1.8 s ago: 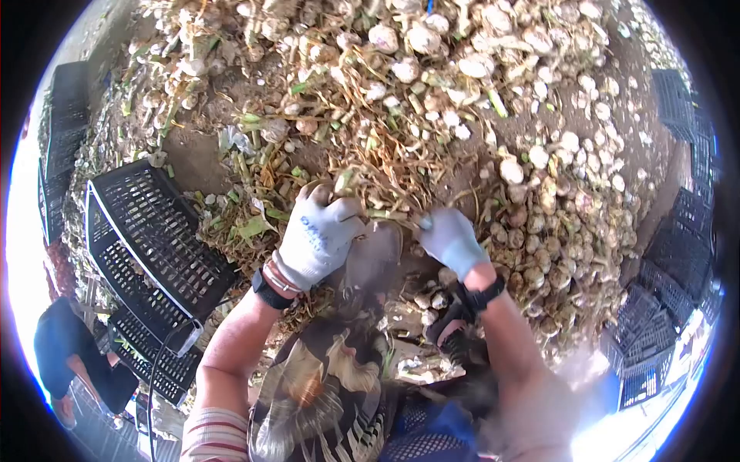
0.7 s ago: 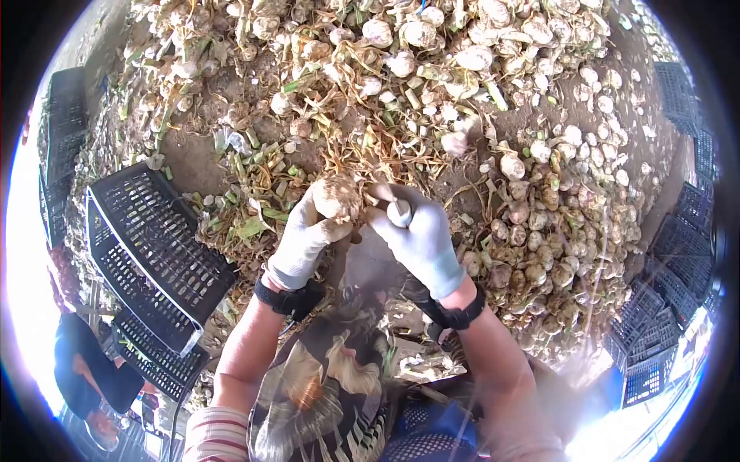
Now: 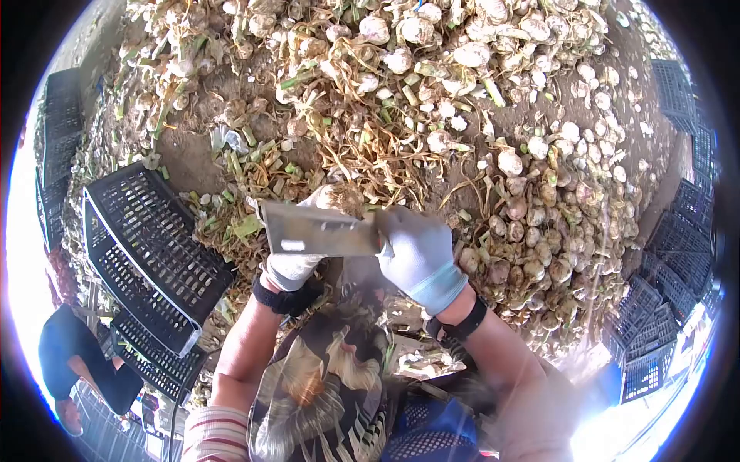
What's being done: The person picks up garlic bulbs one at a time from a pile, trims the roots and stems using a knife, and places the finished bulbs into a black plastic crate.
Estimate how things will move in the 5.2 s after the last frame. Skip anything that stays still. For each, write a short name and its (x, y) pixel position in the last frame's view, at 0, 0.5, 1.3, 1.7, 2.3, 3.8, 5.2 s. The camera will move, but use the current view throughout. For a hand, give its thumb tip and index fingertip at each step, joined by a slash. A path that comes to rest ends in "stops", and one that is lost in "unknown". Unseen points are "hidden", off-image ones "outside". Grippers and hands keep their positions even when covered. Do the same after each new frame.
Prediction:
broad-bladed knife: (324, 231) (416, 226) (427, 146) (349, 190) (390, 173) (407, 182) (414, 188)
garlic bulb: (340, 201) (326, 234) hidden hidden hidden hidden hidden
garlic bulb with green stem: hidden hidden (344, 216) (346, 225) (320, 211) hidden hidden
left hand: (335, 231)/(331, 192) (343, 264)/(359, 202) (304, 197)/(355, 205) (342, 213)/(348, 199) (332, 205)/(332, 188) (386, 221)/(371, 182) (340, 126)/(332, 85)
right hand: (379, 233)/(382, 227) (413, 230)/(413, 222) (381, 215)/(380, 192) (376, 224)/(380, 210) (384, 226)/(388, 223) (408, 214)/(408, 197) (404, 230)/(403, 223)

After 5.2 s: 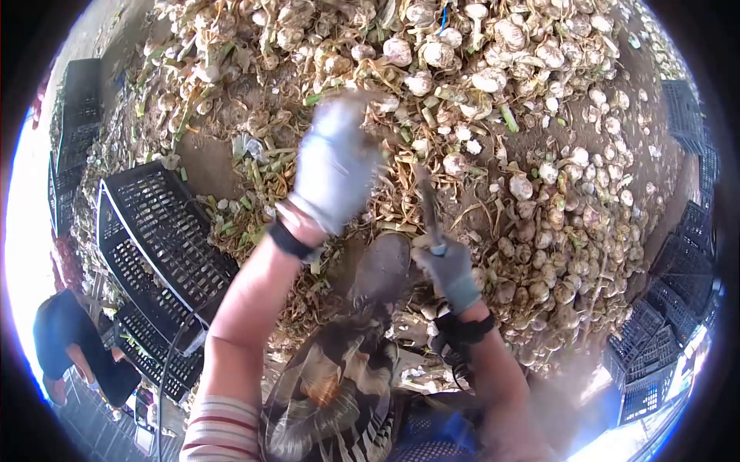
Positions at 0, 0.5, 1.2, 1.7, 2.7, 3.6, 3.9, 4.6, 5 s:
broad-bladed knife: (429, 208) (436, 148) (347, 239) (434, 222) (500, 172) (670, 289) (605, 236) (551, 166) (541, 150)
garlic bulb: hidden (321, 167) (363, 208) (382, 231) hidden hidden hidden hidden hidden
small brownish garlic bulb: (317, 153) (317, 153) (317, 153) (317, 153) (336, 145) (170, 229) hidden hidden hidden
bunch of dry garlic trimmings: (397, 191) (397, 191) (397, 191) (397, 191) (397, 191) (397, 191) (397, 191) (284, 186) (262, 186)
left hand: (365, 146)/(359, 106) (337, 174)/(312, 151) (358, 249)/(337, 191) (387, 257)/(392, 214) (338, 152)/(323, 132) (189, 225)/(166, 207) (169, 281)/(147, 248) (267, 209)/(257, 182) (381, 81)/(376, 61)
right hand: (417, 248)/(417, 241) (395, 201)/(395, 191) (403, 243)/(406, 236) (428, 232)/(428, 223) (461, 206)/(464, 198) (635, 275)/(640, 274) (556, 240)/(564, 231) (509, 187)/(513, 178) (499, 178)/(500, 170)

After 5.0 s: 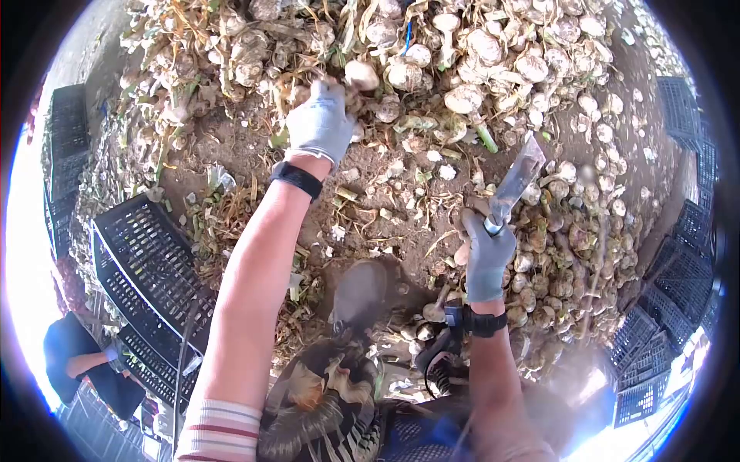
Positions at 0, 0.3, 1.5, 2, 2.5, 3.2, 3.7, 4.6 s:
broad-bladed knife: (517, 179) (487, 183) (359, 256) (341, 275) (437, 250) (442, 244) (466, 222) (443, 271)
garlic bulb: hidden hidden (349, 259) (359, 248) (383, 305) hidden hidden hidden
garlic bulb: hidden hidden hidden hidden hidden hidden (404, 262) (385, 293)
white garlic bulb: (361, 76) (370, 146) (356, 133) stops
left hand: (342, 114)/(337, 91) (340, 170)/(335, 152) (364, 267)/(357, 230) (349, 289)/(340, 228) (378, 331)/(385, 282) (445, 372)/(478, 319) (411, 274)/(406, 244) (388, 321)/(393, 287)
right hand: (469, 213)/(471, 203) (444, 218)/(447, 208) (404, 267)/(403, 255) (398, 275)/(394, 271) (431, 258)/(432, 255) (416, 290)/(414, 282) (420, 259)/(419, 249) (438, 280)/(437, 274)

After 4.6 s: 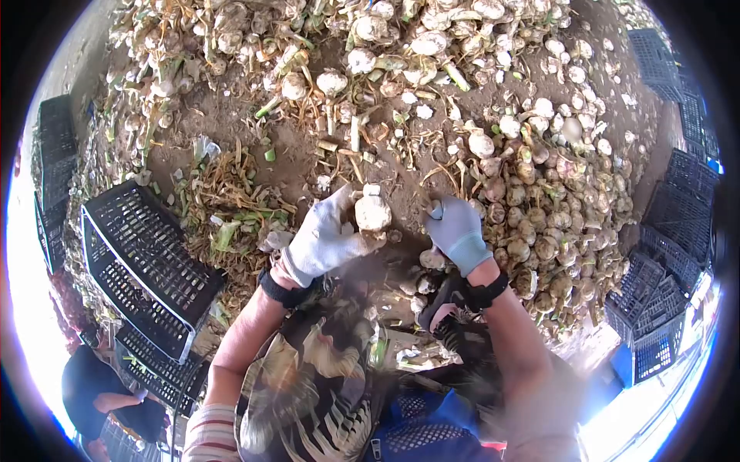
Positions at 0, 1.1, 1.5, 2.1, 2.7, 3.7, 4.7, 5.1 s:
broad-bladed knife: (432, 206) (439, 105) (335, 204) (333, 210) (392, 202) (386, 112) (394, 191) (409, 203)
white garlic bulb: (332, 82) (372, 154) (346, 182) (339, 182) (318, 194) hidden hidden hidden
garlic bulb with green stem: (294, 87) (294, 87) (294, 87) (294, 87) (294, 87) (331, 171) (341, 201) (266, 180)
left hand: (379, 242)/(380, 207) (364, 173)/(361, 127) (346, 212)/(332, 172) (329, 217)/(324, 171) (332, 235)/(344, 225) (350, 193)/(338, 159) (350, 223)/(345, 180) (299, 203)/(311, 187)
right hand: (429, 215)/(427, 210) (392, 149)/(389, 138) (388, 205)/(387, 197) (383, 204)/(384, 198) (397, 207)/(400, 201) (352, 175)/(352, 160) (393, 203)/(395, 189) (398, 211)/(402, 208)

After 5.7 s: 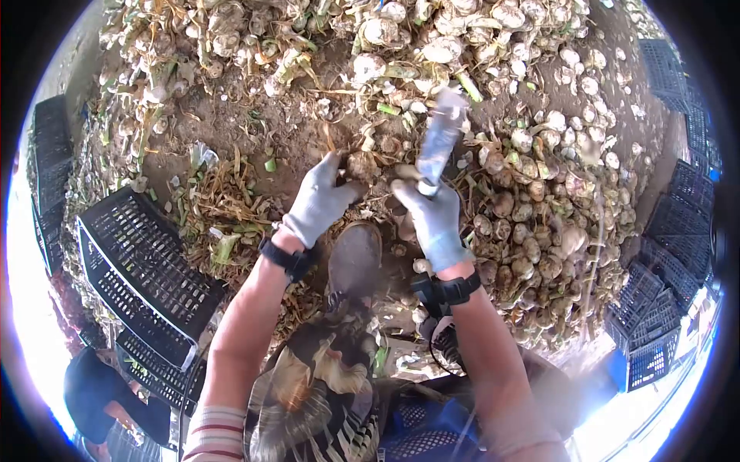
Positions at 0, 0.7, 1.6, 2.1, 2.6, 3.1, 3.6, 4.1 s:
broad-bladed knife: (441, 139) (376, 179) (428, 178) (412, 122) (328, 203) (321, 215) (367, 191) (389, 195)
small garlic bulb: (361, 167) (353, 205) hidden hidden hidden hidden hidden hidden
garlic bulb: hidden hidden (282, 58) (336, 171) (344, 194) (340, 195) (332, 227) (312, 201)
left hand: (360, 183)/(355, 160) (360, 231)/(353, 195) (294, 96)/(299, 57) (330, 186)/(329, 156) (356, 224)/(349, 190) (350, 218)/(339, 183) (338, 253)/(335, 216) (318, 232)/(331, 226)
right hand: (399, 187)/(398, 177) (414, 214)/(414, 209) (408, 221)/(409, 217) (368, 175)/(366, 164) (376, 226)/(377, 214) (373, 227)/(375, 218) (389, 223)/(390, 218) (409, 221)/(415, 222)

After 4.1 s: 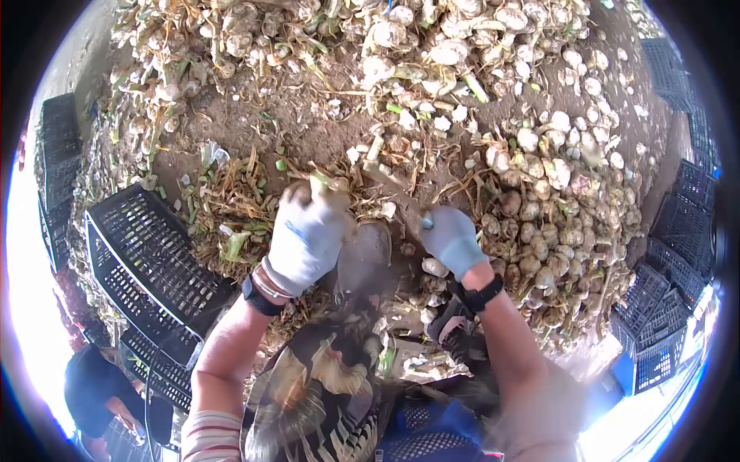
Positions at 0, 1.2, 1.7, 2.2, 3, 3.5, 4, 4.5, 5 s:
broad-bladed knife: (399, 194) (335, 235) (424, 215) (413, 177) (412, 108) (346, 196) (376, 200) (406, 157) (424, 177)
garlic bulb: hidden (350, 206) (362, 228) (522, 252) hidden hidden hidden hidden hidden
white garlic bulb: (378, 69) (378, 69) (378, 69) (378, 69) (380, 162) (363, 169) (359, 207) (364, 197) (544, 184)
left hand: (330, 227)/(342, 220) (349, 238)/(330, 186) (376, 261)/(369, 213) (475, 278)/(509, 255) (383, 191)/(384, 156) (358, 206)/(349, 168) (367, 225)/(368, 191) (348, 189)/(362, 189) (506, 238)/(527, 198)
right hand: (419, 219)/(424, 220) (392, 234)/(391, 227) (420, 224)/(423, 221) (402, 219)/(399, 212) (389, 157)/(392, 144) (406, 203)/(409, 197) (417, 208)/(414, 206) (383, 211)/(380, 192) (412, 215)/(410, 219)

